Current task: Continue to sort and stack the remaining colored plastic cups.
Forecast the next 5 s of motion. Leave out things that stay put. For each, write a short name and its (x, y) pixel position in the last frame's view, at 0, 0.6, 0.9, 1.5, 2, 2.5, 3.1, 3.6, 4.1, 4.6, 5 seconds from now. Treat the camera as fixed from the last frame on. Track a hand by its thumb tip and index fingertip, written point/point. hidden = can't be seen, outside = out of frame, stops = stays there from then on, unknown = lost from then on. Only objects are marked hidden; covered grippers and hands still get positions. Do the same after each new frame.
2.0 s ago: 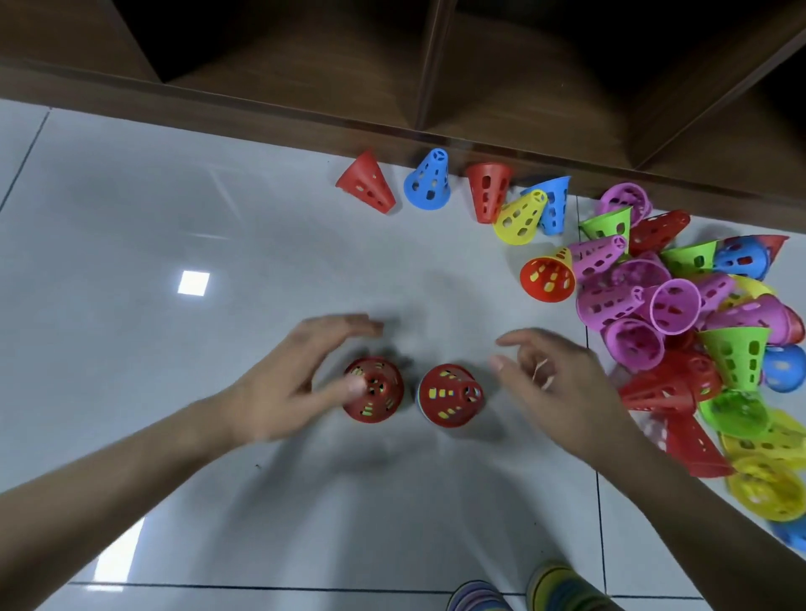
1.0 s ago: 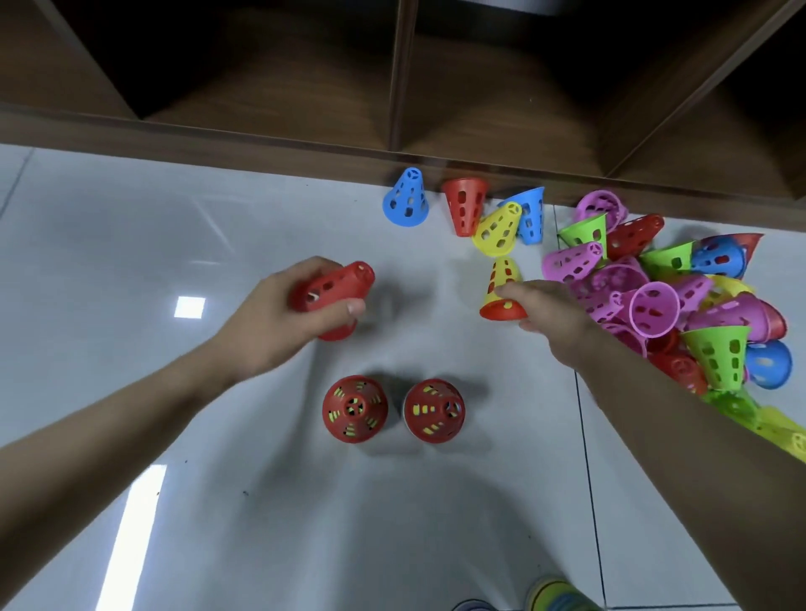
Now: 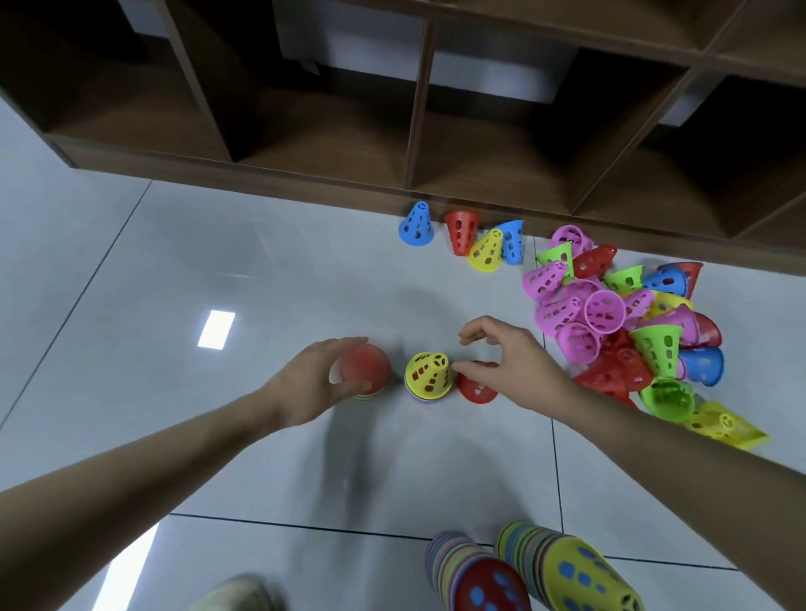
red plastic cup: (477, 383) (473, 384) (472, 395) (464, 359) (426, 379) (455, 388) (547, 430) (548, 434) (548, 434) (548, 434) hidden
blue plastic cup: (417, 224) (417, 224) (419, 224) (403, 268) (375, 318) (375, 368) (502, 405) (499, 410) (499, 410) (499, 410) hidden
pink plastic cup: (557, 314) (557, 314) (557, 314) (557, 314) (557, 314) (557, 314) (557, 314) (557, 314) (553, 339) (558, 380) (525, 409)
red plastic cup: (601, 375) (601, 375) (601, 375) (601, 375) (601, 375) (601, 375) (601, 375) (601, 375) (599, 399) (616, 409) (590, 432)
stack of plastic cups: (366, 382) (366, 382) (366, 382) (366, 382) (366, 382) (379, 377) (507, 409) (513, 411) stops
stack of plastic cups: (428, 380) (428, 380) (428, 380) (428, 380) (428, 380) (456, 393) (551, 433) stops
left hand: (367, 384)/(363, 337) (409, 247)/(410, 215) (415, 227)/(417, 197) (409, 264)/(406, 246) (380, 312)/(371, 280) (382, 376)/(382, 342) (498, 413)/(509, 383) (560, 322)/(572, 292) (558, 338)/(554, 324) (566, 375)/(557, 357) (529, 417)/(527, 393)
right hand: (454, 368)/(461, 343) (490, 397)/(486, 365) (490, 395)/(480, 374) (491, 359)/(495, 335) (441, 380)/(440, 361) (478, 389)/(472, 372) (572, 437)/(573, 402) (606, 414)/(594, 374) (620, 416)/(607, 397) (613, 411)/(626, 390) (590, 438)/(603, 409)

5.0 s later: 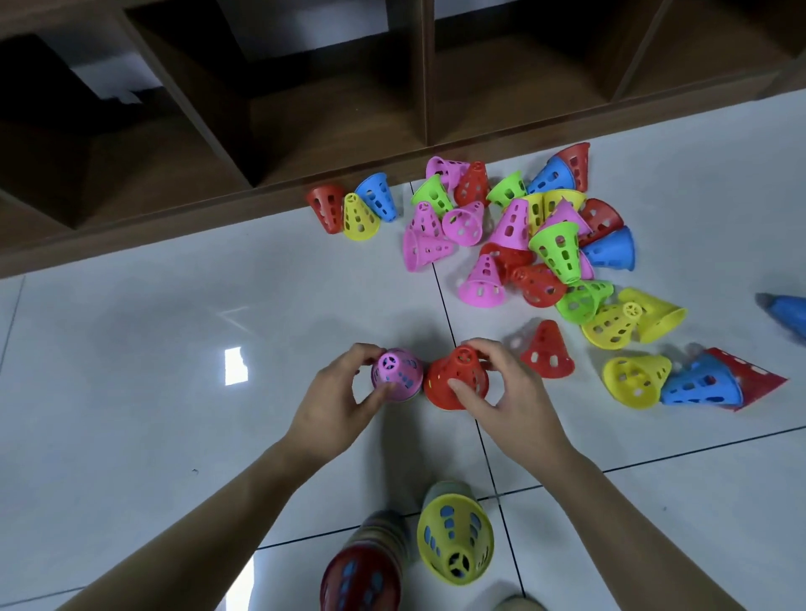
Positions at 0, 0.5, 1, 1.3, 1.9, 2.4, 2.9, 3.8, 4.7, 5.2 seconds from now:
red plastic cup: (548, 350) (535, 349) (521, 362) (495, 336) (447, 385) (451, 383) (451, 383) hidden hidden hidden
pink plastic cup: (426, 251) (426, 251) (422, 280) (390, 271) (398, 359) (397, 373) (397, 373) hidden hidden hidden
pink plastic cup: (482, 282) (482, 282) (482, 282) (482, 282) (482, 282) (482, 282) (483, 285) (397, 369) stops
green plastic cup: (558, 251) (558, 251) (558, 251) (558, 251) (558, 251) (558, 251) (556, 243) (450, 380) (450, 389) (450, 389)
red plastic cup: (538, 283) (538, 283) (538, 283) (538, 283) (538, 283) (538, 283) (538, 283) (538, 283) (524, 294) (549, 332)
pink plastic cup: (510, 226) (510, 226) (510, 226) (510, 226) (510, 226) (510, 226) (510, 226) (510, 226) (510, 226) (521, 241)
left hand: (392, 384)/(389, 359) (408, 289)/(398, 245) (417, 295)/(398, 270) (406, 292)/(379, 280) (413, 378)/(399, 340) (402, 323)/(402, 325) (505, 279)/(473, 285) (409, 388)/(390, 354) (493, 242)/(481, 227) (530, 250)/(509, 237)
right hand: (455, 385)/(462, 350) (514, 333)/(525, 320) (510, 361)/(524, 365) (488, 340)/(499, 323) (436, 408)/(441, 361) (554, 281)/(578, 256) (562, 255)/(587, 253) (455, 390)/(465, 360) (526, 301)/(530, 277) (568, 322)/(581, 305)

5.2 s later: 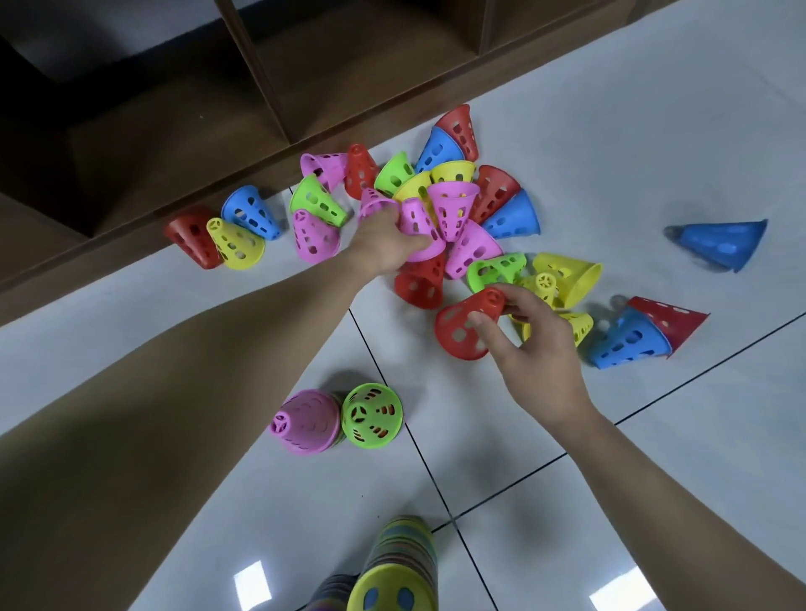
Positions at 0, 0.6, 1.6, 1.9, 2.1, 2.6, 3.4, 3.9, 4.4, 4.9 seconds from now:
red plastic cup: (467, 325) (370, 401) (376, 414) (376, 414) (376, 414) hidden hidden hidden hidden hidden
pink plastic cup: (419, 229) (261, 383) (310, 423) (310, 423) (310, 423) (310, 423) hidden hidden hidden hidden
red plastic cup: (421, 282) (421, 282) (413, 276) (440, 336) (428, 321) (370, 414) (377, 416) stops
pink plastic cup: (315, 237) (315, 237) (315, 237) (325, 250) (328, 269) (250, 395) (313, 422) (313, 422) (313, 422) hidden
yellow plastic cup: (234, 244) (234, 244) (234, 244) (234, 244) (234, 244) (234, 244) (234, 244) (264, 281) (246, 336) (289, 428)
pink plastic cup: (472, 249) (472, 249) (472, 249) (472, 249) (472, 249) (472, 249) (452, 260) (452, 309) (452, 365) (451, 371)
left hand: (429, 238)/(406, 227) (274, 402)/(251, 378) (287, 252)/(277, 208) (320, 253)/(313, 233) (327, 273)/(311, 260) (233, 401)/(221, 382) (230, 270)/(206, 249) (270, 292)/(254, 268) (253, 350)/(234, 335) (292, 456)/(272, 419)
right hand: (474, 317)/(485, 293) (369, 406)/(371, 368) (400, 303)/(416, 290) (440, 350)/(461, 334) (415, 331)/(427, 319) (363, 434)/(360, 386) (449, 280)/(459, 229) (428, 332)/(415, 300) (465, 377)/(435, 331) (471, 387)/(465, 338)

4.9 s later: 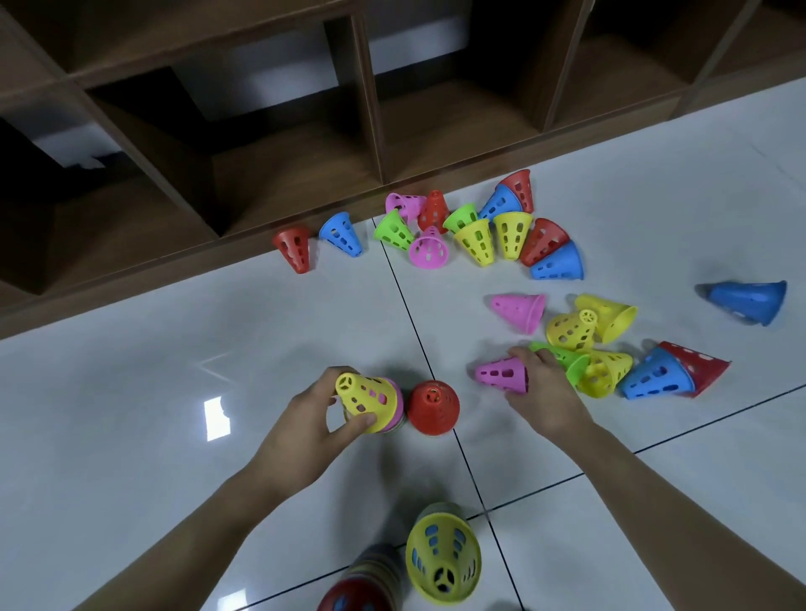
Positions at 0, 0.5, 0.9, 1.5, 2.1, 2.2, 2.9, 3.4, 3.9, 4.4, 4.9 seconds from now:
pink plastic cup: (502, 374) (463, 351) (422, 394) (414, 366) (414, 366) (414, 366) (414, 366) hidden hidden hidden hidden
pink plastic cup: (519, 311) (519, 311) (519, 311) (519, 311) (519, 311) (519, 311) (519, 311) (519, 311) (503, 340) (498, 332) (445, 369)
green plastic cup: (563, 362) (563, 362) (563, 362) (495, 381) (481, 360) (481, 361) (435, 384) (432, 409) stops
red plastic cup: (293, 248) (293, 248) (293, 248) (295, 245) (338, 261) (346, 264) (341, 316) (374, 405) stops
pink plastic cup: (428, 249) (428, 249) (428, 249) (428, 249) (428, 249) (428, 249) (428, 249) (428, 249) (428, 249) (431, 263) (378, 317)
left hand: (374, 417)/(361, 386) (337, 417)/(347, 378) (290, 306)/(277, 296) (307, 258)/(301, 238) (326, 278)/(303, 268) (344, 270)/(311, 251) (343, 321)/(334, 309) (376, 426)/(376, 383) (416, 246)/(413, 234) (444, 270)/(433, 252) (401, 329)/(374, 336)
right hand: (513, 398)/(511, 356) (453, 366)/(462, 349) (417, 428)/(426, 377) (483, 376)/(517, 378) (471, 369)/(478, 359) (471, 372)/(478, 357) (425, 404)/(435, 356) (457, 367)/(464, 340) (496, 351)/(515, 340) (491, 335)/(492, 327) (437, 387)/(449, 346)

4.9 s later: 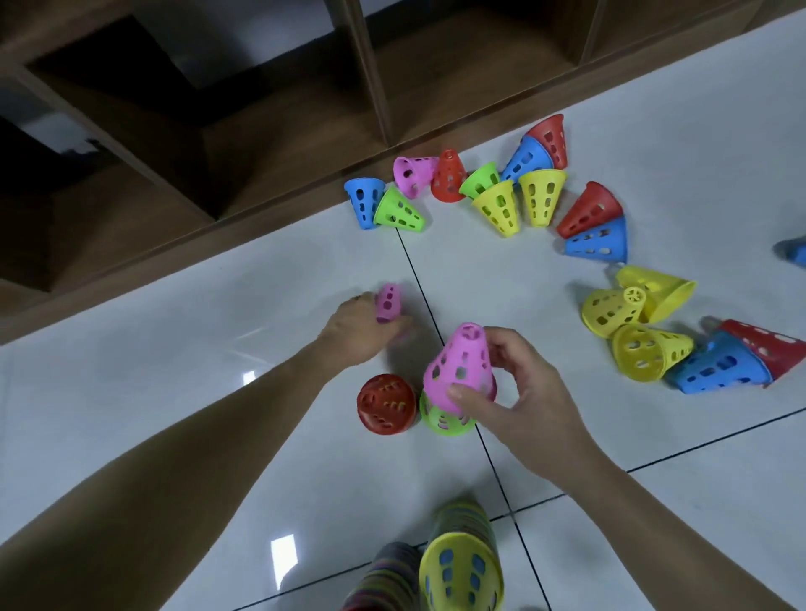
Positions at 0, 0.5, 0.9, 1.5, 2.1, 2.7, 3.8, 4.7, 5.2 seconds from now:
pink plastic cup: (461, 369) (445, 406) (449, 414) (449, 414) (449, 414) (449, 414) hidden hidden hidden
pink plastic cup: (388, 302) (357, 382) (394, 415) (394, 415) (394, 415) (394, 415) hidden hidden hidden
yellow plastic cup: (612, 309) (612, 309) (612, 309) (627, 308) (590, 350) (359, 391) hidden (401, 429) hidden
blue plastic cup: (720, 364) (720, 364) (720, 364) (717, 368) (702, 428) (530, 393) (456, 421) stops
yellow plastic cup: hidden hidden hidden hidden hidden (615, 376) (593, 357) (374, 385) (383, 420)
yellow plastic cup: (650, 352) (650, 352) (650, 352) (650, 352) (650, 352) (650, 352) (651, 369) (615, 362) (444, 386)
left hand: (413, 316)/(385, 323) (377, 412)/(356, 368) (380, 381)/(400, 320) (629, 325)/(639, 293) (599, 361)/(588, 335) (361, 407)/(349, 387) (585, 373)/(594, 324) (372, 382)/(361, 384) (378, 439)/(373, 391)
right hand: (451, 393)/(463, 346) (428, 441)/(440, 383) (605, 371)/(605, 353) (721, 401)/(748, 346) (697, 453)/(737, 404) (521, 402)/(529, 391) (649, 350)/(695, 350) (589, 366)/(611, 358) (427, 433)/(446, 354)

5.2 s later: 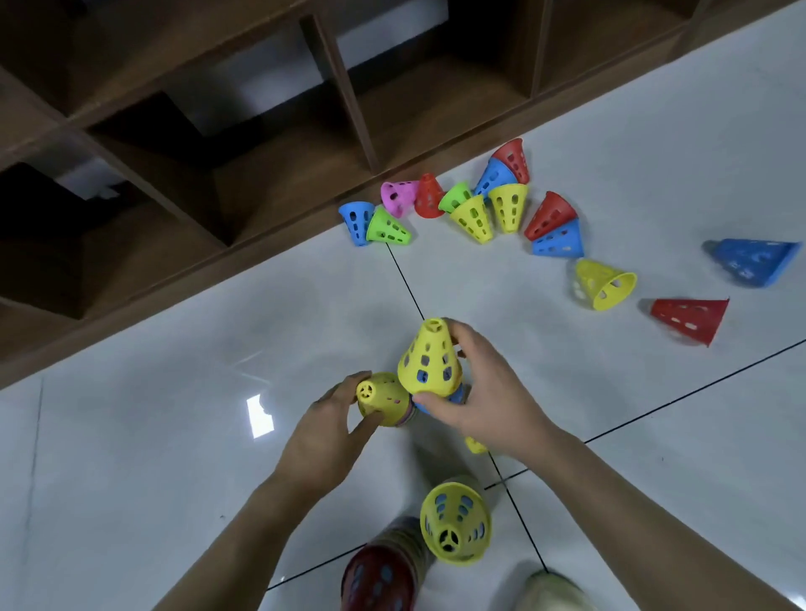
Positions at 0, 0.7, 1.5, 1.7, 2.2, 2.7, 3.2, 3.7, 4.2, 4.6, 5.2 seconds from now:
yellow plastic cup: (429, 359) (436, 386) (436, 386) (436, 386) hidden hidden hidden hidden hidden hidden hidden
yellow plastic cup: (476, 445) (498, 488) (506, 423) (495, 385) (431, 381) (433, 391) (433, 391) (433, 391) (433, 391) (433, 391) hidden
green plastic cup: (388, 227) (388, 227) (396, 239) (402, 240) (381, 279) (380, 394) (380, 394) (380, 394) (380, 394) (380, 394) hidden
yellow plastic cup: (606, 283) (606, 283) (606, 283) (606, 283) (606, 283) (606, 283) (582, 280) (520, 302) (504, 291) (434, 350) (436, 380)
blue plastic cup: (356, 220) (356, 220) (356, 220) (356, 220) (356, 220) (356, 220) (356, 220) (364, 213) (399, 246) (325, 330) (384, 389)
left hand: (379, 415)/(373, 376) (365, 304)/(376, 282) (393, 260)/(377, 221) (405, 258)/(392, 217) (394, 293)/(381, 282) (391, 419)/(380, 372) (350, 265)/(342, 253) (371, 226)/(356, 205) (408, 261)/(386, 231) (334, 329)/(337, 318) (404, 366)/(395, 352)
right hand: (417, 396)/(429, 331) (471, 469)/(485, 449) (495, 420)/(496, 393) (487, 382)/(496, 350) (421, 392)/(424, 354) (438, 366)/(442, 343) (571, 286)/(602, 270) (508, 301)/(511, 282) (498, 292)/(507, 264) (430, 361)/(436, 323) (523, 322)/(532, 296)

